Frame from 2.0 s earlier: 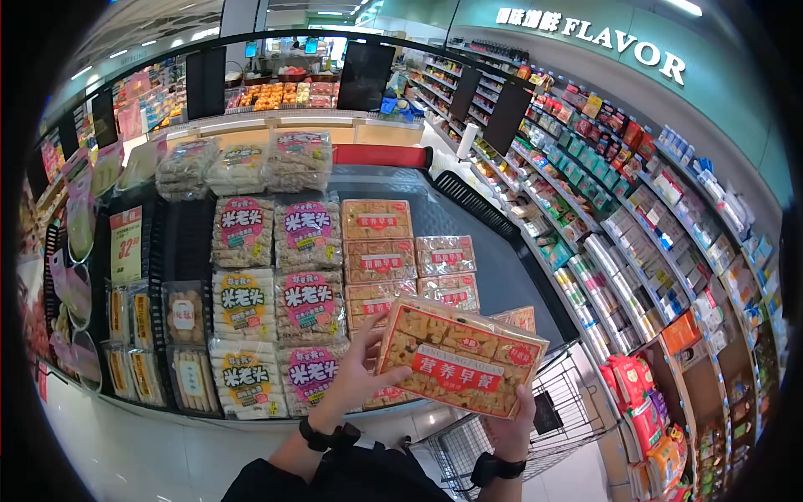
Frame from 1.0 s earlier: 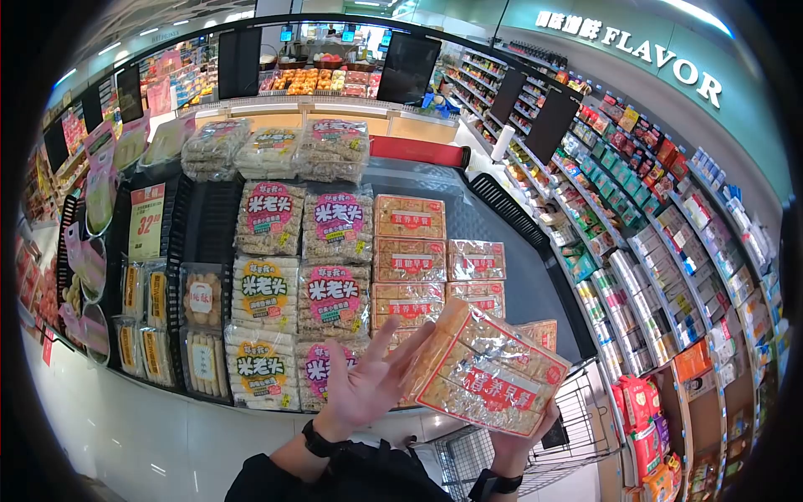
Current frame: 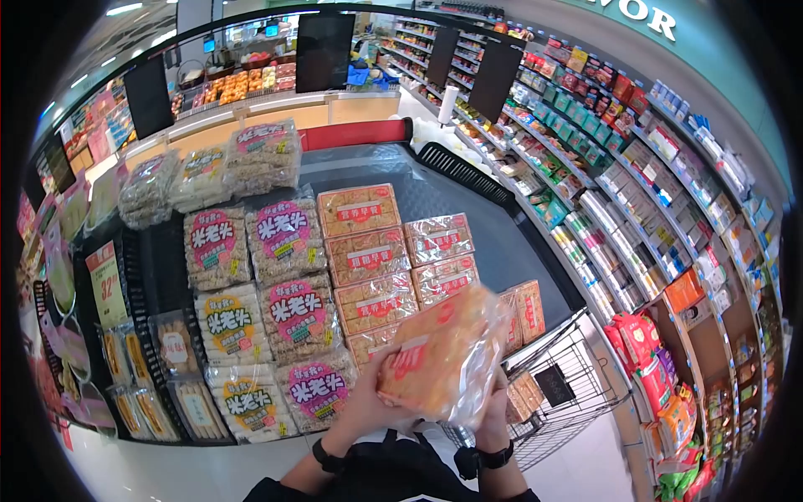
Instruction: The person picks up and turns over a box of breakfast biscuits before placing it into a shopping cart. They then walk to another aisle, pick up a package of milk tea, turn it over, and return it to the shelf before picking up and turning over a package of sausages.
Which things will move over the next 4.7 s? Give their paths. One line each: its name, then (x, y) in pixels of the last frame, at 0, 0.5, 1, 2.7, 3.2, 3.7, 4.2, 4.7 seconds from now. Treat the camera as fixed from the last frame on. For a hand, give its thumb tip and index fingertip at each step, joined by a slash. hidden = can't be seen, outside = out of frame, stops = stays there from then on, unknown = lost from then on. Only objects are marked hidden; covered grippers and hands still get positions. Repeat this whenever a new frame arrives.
orange breakfast biscuit pack with red label: (445, 355) (381, 379) (394, 296) (427, 198) stops
left hand: (423, 409)/(400, 348) (403, 401)/(398, 367) (368, 320)/(354, 300) unknown
right hand: (464, 393)/(471, 354) (451, 359)/(443, 314) (454, 291)/(459, 271) unknown

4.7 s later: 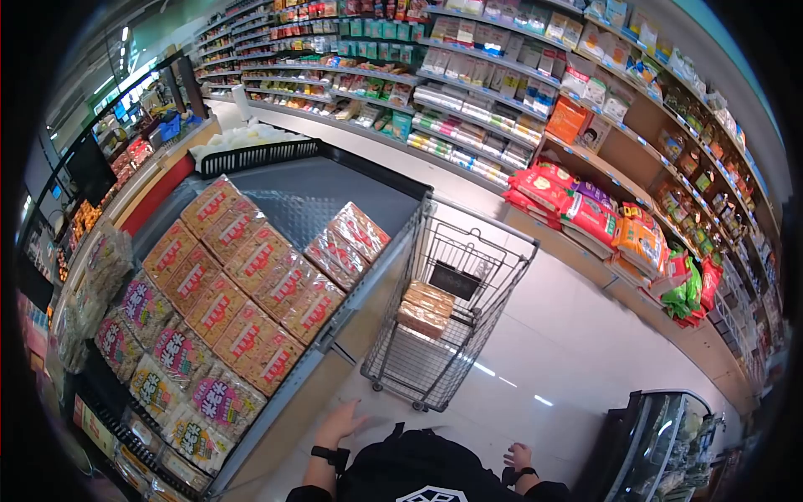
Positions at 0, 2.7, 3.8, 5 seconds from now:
orange breakfast biscuit pack with red label: (422, 320) hidden (557, 433) (574, 489)

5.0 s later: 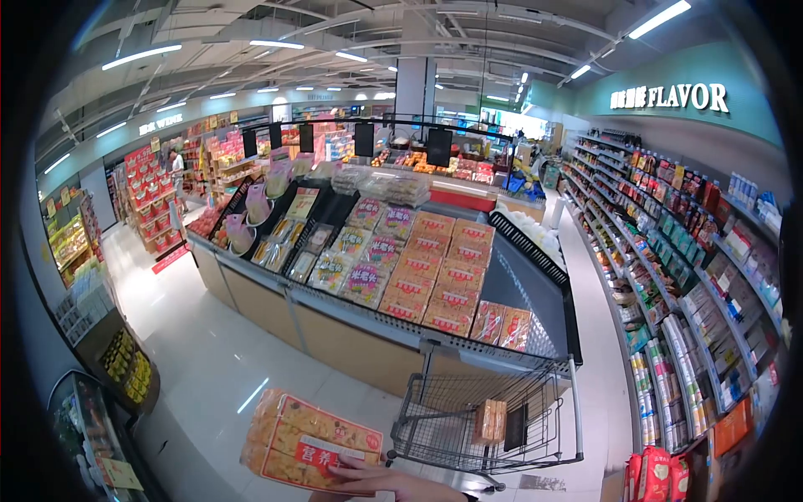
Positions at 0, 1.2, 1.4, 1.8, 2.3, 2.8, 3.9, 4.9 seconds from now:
orange breakfast biscuit pack with red label: (311, 446) (246, 394) (290, 398) (296, 335) (310, 297) (350, 280) (440, 301) (502, 282)
metal wire shopping cart: (487, 420) (487, 420) (487, 420) (487, 420) (487, 420) (487, 420) (488, 404) (498, 391)
left hand: (336, 447)/(351, 431) (241, 376)/(235, 366) (240, 373)/(233, 362) (257, 336)/(261, 334) (283, 284)/(282, 285) (323, 260)/(329, 264) (429, 269)/(429, 268) (515, 273)/(520, 265)
right hand: outside/(338, 488) (251, 429)/(250, 383) (259, 419)/(266, 394) (288, 345)/(290, 333) (343, 282)/(346, 283) (372, 271)/(374, 278) (441, 313)/(452, 321) (450, 347)/(460, 362)

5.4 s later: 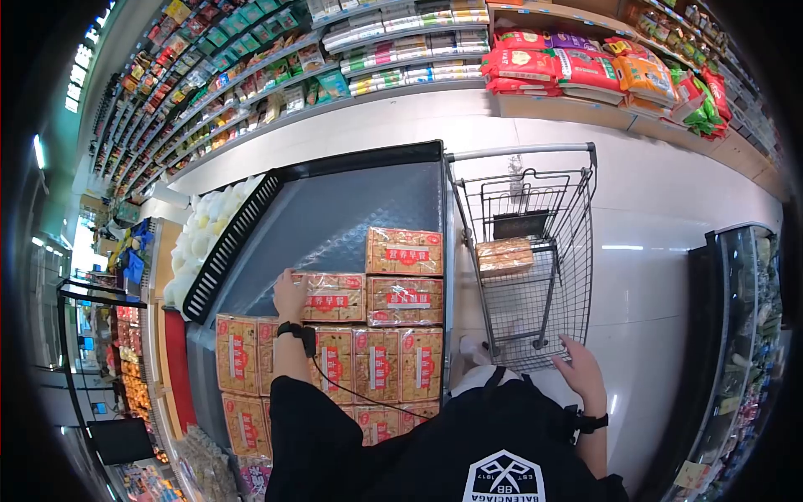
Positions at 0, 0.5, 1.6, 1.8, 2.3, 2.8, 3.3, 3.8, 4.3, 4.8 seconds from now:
orange high-fiber biscuit pack with red label: (506, 262) (506, 262) (505, 267) (525, 275) (565, 334) (508, 381) (473, 434) (458, 422) (455, 416) (486, 407)
metal wire shopping cart: (527, 261) (537, 247) stops
left hand: (307, 280)/(295, 271) (453, 296)/(442, 271) (402, 264)/(389, 246) (404, 264)/(391, 245) (481, 317)/(470, 298) (452, 388)/(464, 377) (428, 423)/(451, 408) (424, 424)/(450, 413) (367, 450)/(373, 410) (395, 448)/(414, 409)
right hand: (556, 360)/(564, 337) (567, 311)/(568, 298) (529, 266)/(526, 252) (540, 277)/(540, 263) (596, 335)/(611, 314) (556, 399)/(569, 356) (540, 484)/(519, 442) (483, 494)/(477, 442) (485, 461)/(493, 433) (528, 439)/(547, 443)

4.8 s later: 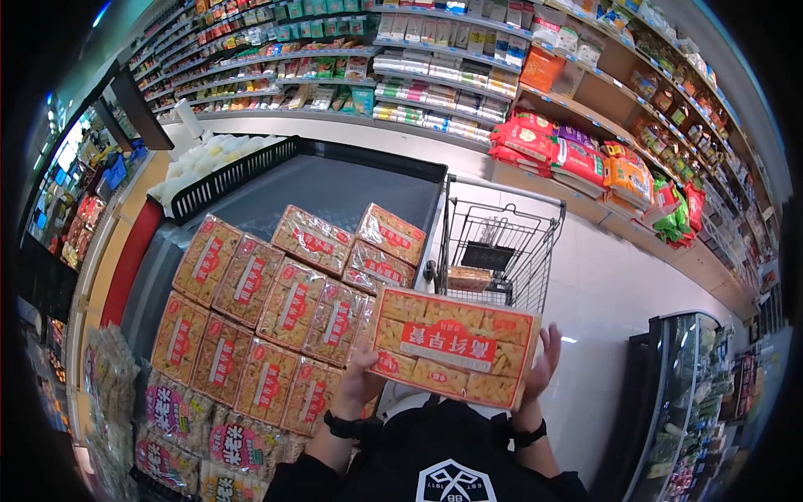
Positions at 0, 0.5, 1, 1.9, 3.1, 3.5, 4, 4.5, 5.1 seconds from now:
orange high-fiber biscuit pack with red label: (454, 348) (470, 332) (498, 312) (551, 279) (338, 164) (334, 201) stops
metal wire shopping cart: (496, 266) (496, 266) (496, 266) (496, 266) (499, 226) (498, 225) (494, 224) (495, 219) (507, 212)
left hand: (371, 351)/(394, 324) (414, 349)/(415, 312) (463, 324)/(445, 287) (538, 284)/(538, 249) (333, 157)/(327, 145) (320, 192)/(316, 187) (315, 202)/(313, 197) (308, 198)/(298, 200) (448, 233)/(439, 222)
right hand: (503, 357)/(525, 352) (544, 331)/(530, 312) (560, 317)/(553, 297) (581, 284)/(588, 254) (514, 226)/(521, 212) (517, 237)/(523, 228) (506, 249)/(512, 237) (506, 250)/(511, 239) (530, 252)/(532, 244)

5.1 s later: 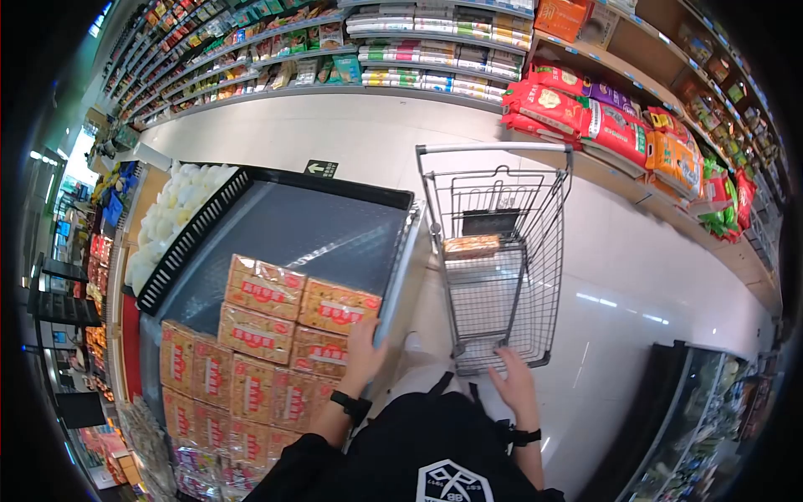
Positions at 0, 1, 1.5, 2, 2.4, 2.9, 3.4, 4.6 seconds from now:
orange breakfast biscuit pack with red label: (472, 246) (470, 241) (488, 295) (435, 388) (318, 456) (300, 482) (298, 482) (284, 453)
metal wire shopping cart: (496, 257) (481, 240) (479, 247) (445, 327) (497, 249) stops
left hand: (383, 337)/(373, 320) (457, 291)/(447, 287) (458, 302)/(448, 291) (418, 450)/(418, 428) outside/(281, 475) (263, 499)/(256, 482) outside (258, 494)/(236, 476)
right hand: (491, 369)/(499, 352) (481, 248)/(473, 228) (491, 303)/(501, 287) (457, 414)/(463, 397) (348, 489)/(341, 455) (311, 501)/(299, 474) (316, 488)/(299, 459) (292, 442)/(291, 417)

